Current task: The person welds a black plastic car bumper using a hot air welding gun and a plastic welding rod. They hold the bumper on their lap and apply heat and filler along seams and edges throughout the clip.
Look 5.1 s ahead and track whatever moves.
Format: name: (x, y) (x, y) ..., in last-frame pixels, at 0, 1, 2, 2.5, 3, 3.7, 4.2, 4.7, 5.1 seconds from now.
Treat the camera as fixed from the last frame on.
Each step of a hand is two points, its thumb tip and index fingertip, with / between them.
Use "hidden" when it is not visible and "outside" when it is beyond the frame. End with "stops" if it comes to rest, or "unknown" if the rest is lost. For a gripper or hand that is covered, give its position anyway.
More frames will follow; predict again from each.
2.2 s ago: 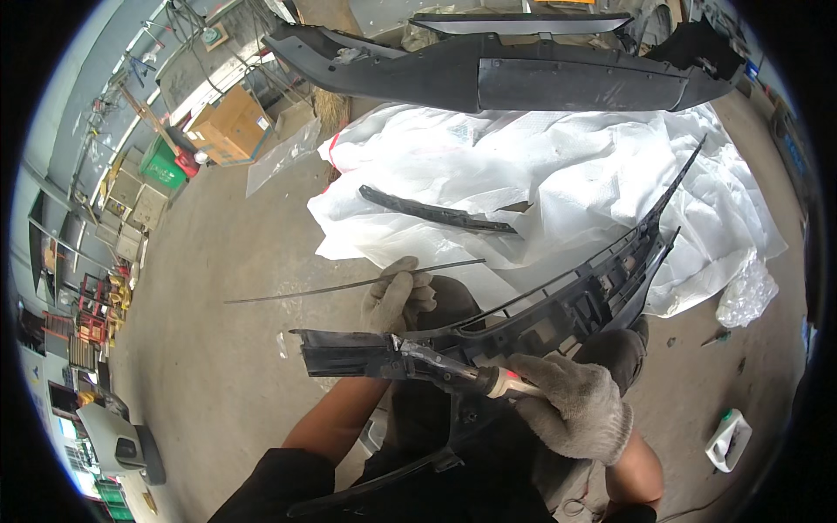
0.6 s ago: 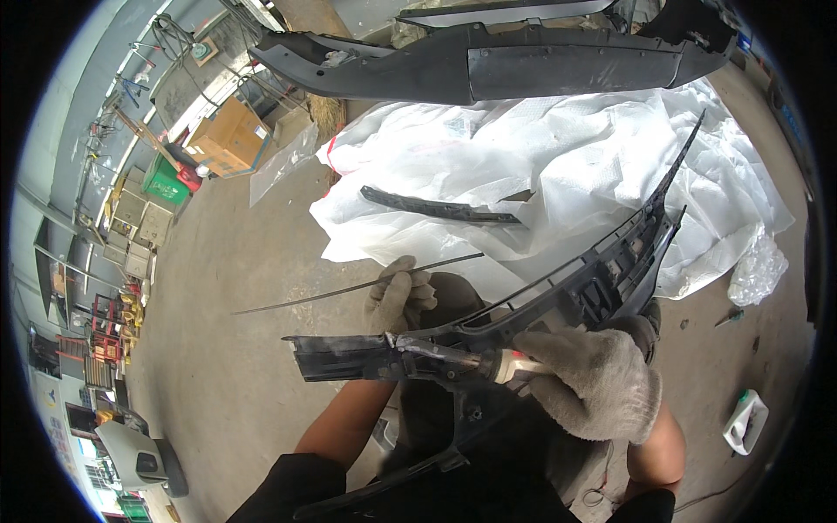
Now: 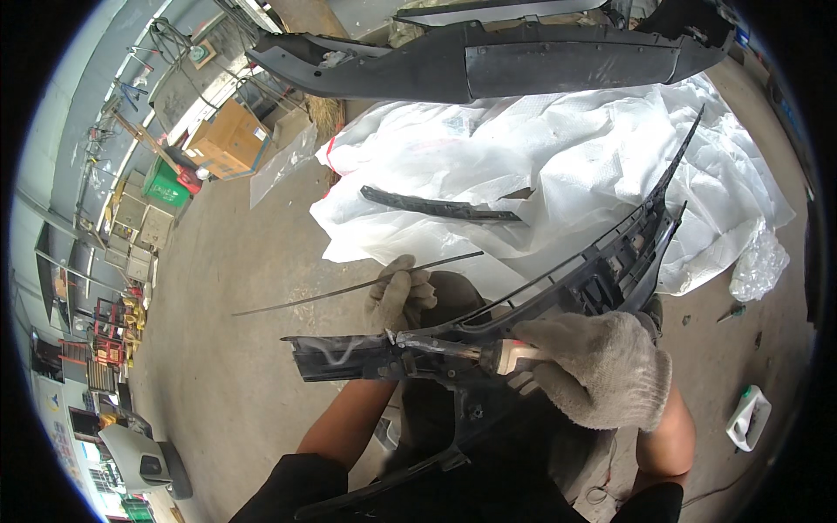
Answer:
plastic welding gun: (507, 356) (509, 349) (506, 369) (555, 350) (560, 317) (567, 347) (531, 390) (514, 400) (519, 392)
thin black welding rod: (361, 285) (363, 283) (366, 282) (232, 268) (196, 388) (255, 456) (257, 442) stops
black plastic bumper grille: (556, 302) (560, 295) (572, 315) (556, 323) stops
left hand: (400, 272)/(409, 259) (401, 272)/(410, 258) (397, 272)/(406, 255) (223, 278)/(233, 255) (210, 379)/(198, 331) (300, 431)/(286, 415) (304, 417)/(301, 404) (301, 418)/(293, 399) (298, 418)/(289, 399)
right hand: (543, 367)/(535, 328) (545, 358)/(538, 321) (538, 379)/(537, 344) (571, 390)/(577, 344) (602, 383)/(568, 355) (600, 413)/(606, 334) (573, 441)/(578, 369) (551, 437)/(548, 392) (562, 419)/(559, 379)

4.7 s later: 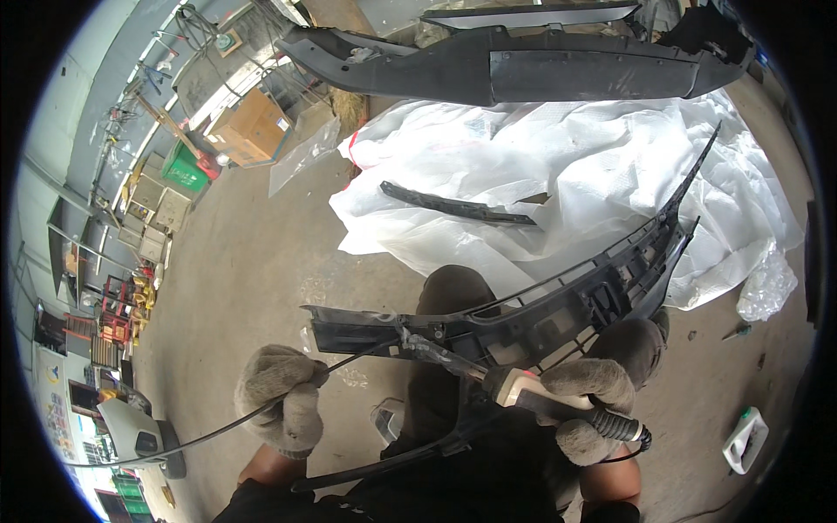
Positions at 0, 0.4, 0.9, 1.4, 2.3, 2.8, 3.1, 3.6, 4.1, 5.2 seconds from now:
plastic welding gun: (517, 388) (522, 380) (523, 368) (516, 381) (510, 392) (509, 400) (505, 400) (505, 400) (505, 401) (513, 397)
thin black welding rod: (259, 412) (257, 412) (258, 410) (255, 407) (258, 407) (263, 420) (276, 431) (297, 427) (289, 426) (302, 414)
left hand: (310, 391)/(303, 374) (307, 392)/(299, 373) (305, 390)/(302, 372) (305, 385)/(300, 370) (320, 400)/(316, 369) (328, 416)/(323, 381) (342, 425)/(329, 394) (351, 415)/(349, 394) (342, 402)/(339, 388) (355, 376)/(362, 368)
right hand: (550, 427)/(550, 382) (562, 408)/(561, 369) (581, 389)/(558, 351) (546, 415)/(547, 377) (533, 445)/(537, 392) (530, 456)/(534, 406) (527, 463)/(523, 410) stops

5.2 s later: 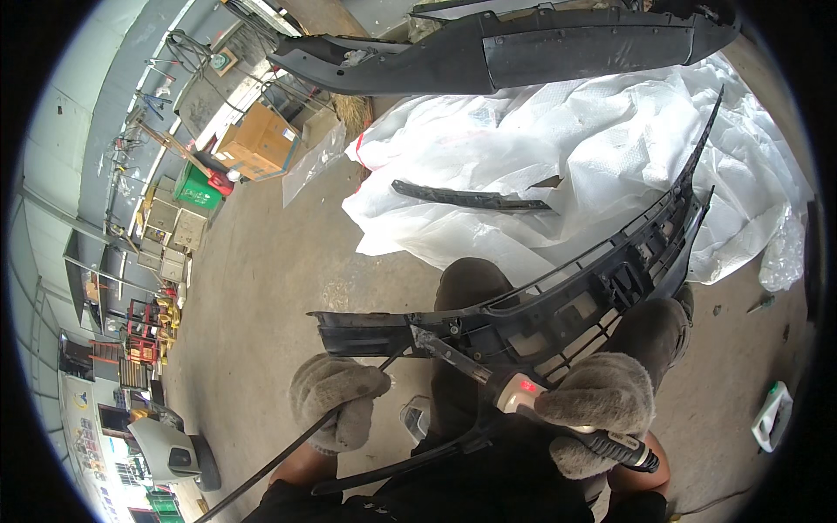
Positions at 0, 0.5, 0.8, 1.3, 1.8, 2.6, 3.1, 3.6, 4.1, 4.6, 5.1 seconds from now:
plastic welding gun: (521, 395) (510, 404) (500, 404) (494, 410) (509, 404) (500, 412) stops
thin black welding rod: (314, 429) (311, 438) (308, 436) (302, 449) (307, 436) (303, 443) (311, 439) (312, 438) (312, 441) (314, 435) (308, 443)
left hand: (362, 387)/(369, 378) (357, 399)/(362, 386) (350, 396)/(357, 387) (342, 406)/(351, 400) (346, 390)/(360, 388) (345, 398)/(355, 392) (355, 397)/(361, 389) (357, 396)/(363, 390) (354, 398)/(361, 392) (357, 393)/(366, 387) (346, 396)/(361, 392)
right hand: (543, 464)/(534, 407) (535, 467)/(525, 417) (529, 470)/(515, 421) (526, 451)/(505, 429) (534, 445)/(518, 427) (524, 466)/(508, 435) stops

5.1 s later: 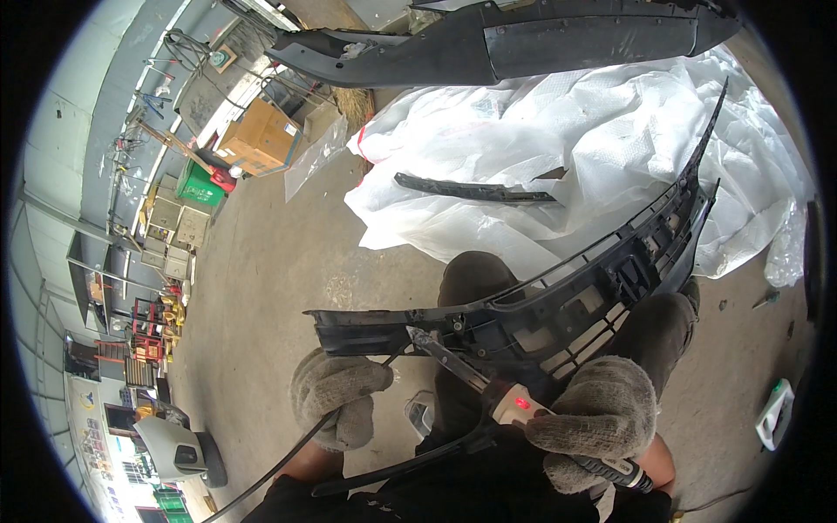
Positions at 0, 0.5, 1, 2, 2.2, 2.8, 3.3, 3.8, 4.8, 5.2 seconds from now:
plastic welding gun: (514, 407) (520, 401) (533, 392) (522, 394) (524, 393) (519, 385) (530, 393) (532, 391) (558, 355) (568, 347)
thin black welding rod: (318, 428) (324, 424) (323, 425) (323, 426) (325, 426) (281, 426) (204, 322) (270, 344) (379, 218) (377, 212)
black plastic bumper grille: (572, 293) (572, 293) (572, 293) (572, 293) (572, 293) (572, 293) (572, 293) (572, 293) (554, 298) (546, 301)
left hand: (359, 381)/(374, 377) (366, 375)/(378, 375) (365, 374)/(374, 374) (369, 378)/(374, 373) (371, 380)/(376, 373) (323, 397)/(334, 388) (206, 287)/(207, 259) (286, 289)/(297, 286) (469, 201)/(481, 190) (478, 204)/(493, 195)
right hand: (538, 461)/(522, 431) (541, 453)/(524, 429) (556, 437)/(543, 416) (545, 467)/(534, 416) (543, 465)/(539, 408) (534, 450)/(539, 388) (546, 457)/(554, 397) (554, 460)/(557, 398) (656, 418)/(615, 318) (590, 408)/(622, 314)

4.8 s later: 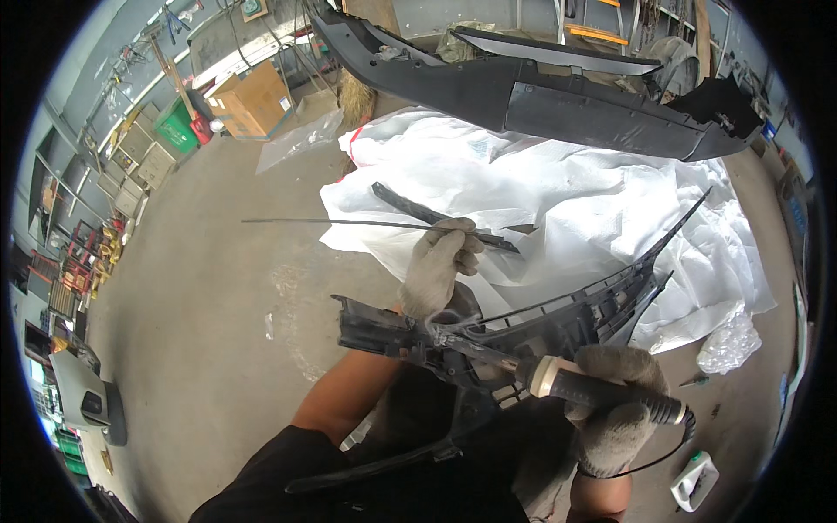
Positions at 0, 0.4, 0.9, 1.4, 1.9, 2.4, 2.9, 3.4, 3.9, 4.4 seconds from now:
plastic welding gun: (549, 378) (556, 373) (511, 376) (498, 371) (472, 388) (472, 396) (486, 395) (484, 383) (462, 397) (488, 388)
black plastic bumper grille: (547, 333) (539, 335) (529, 328) (525, 324) (524, 327) (525, 327) stops
left hand: (457, 233)/(469, 227) (465, 238)/(479, 233) (471, 242)/(485, 235) stops
right hand: (637, 420)/(589, 357) (577, 419)/(600, 353) (539, 423)/(561, 343) (532, 420)/(555, 336) (477, 456)/(536, 353) (470, 462)/(531, 369) (491, 463)/(558, 362) (493, 433)/(536, 354) (462, 459)/(521, 368) (489, 447)/(548, 358)

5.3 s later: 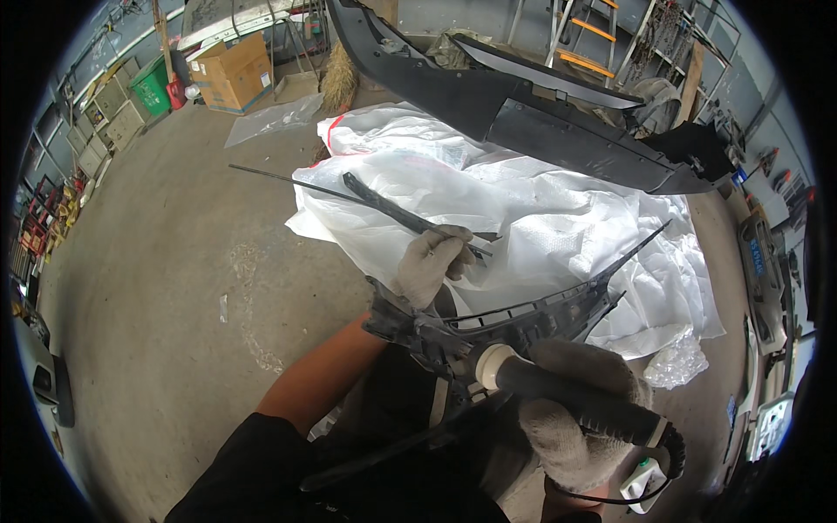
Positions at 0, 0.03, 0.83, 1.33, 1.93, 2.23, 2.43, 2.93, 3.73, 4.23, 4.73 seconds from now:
plastic welding gun: (510, 373) (506, 374) (520, 402) (522, 398) (522, 394) (523, 392) (516, 392) (525, 383) (528, 380) (519, 379) (528, 366)
thin black welding rod: (360, 201) (359, 202) (358, 201) (364, 202) (364, 202) (364, 202) (363, 201) (366, 201) (373, 204) (377, 204) (384, 202)
black plastic bumper grille: (523, 324) (522, 324) (521, 334) (518, 340) (517, 340) (517, 340) (517, 340) (519, 337) (513, 337) (514, 331) (527, 320)
right hand: (518, 426)/(553, 349) (520, 425)/(550, 349) (529, 458)/(557, 400) (533, 451)/(543, 400) (533, 429)/(540, 398) (535, 422)/(542, 402) (530, 418)/(537, 397) (543, 397)/(547, 382) (537, 418)/(555, 362) (534, 403)/(549, 352) (539, 393)/(553, 346)

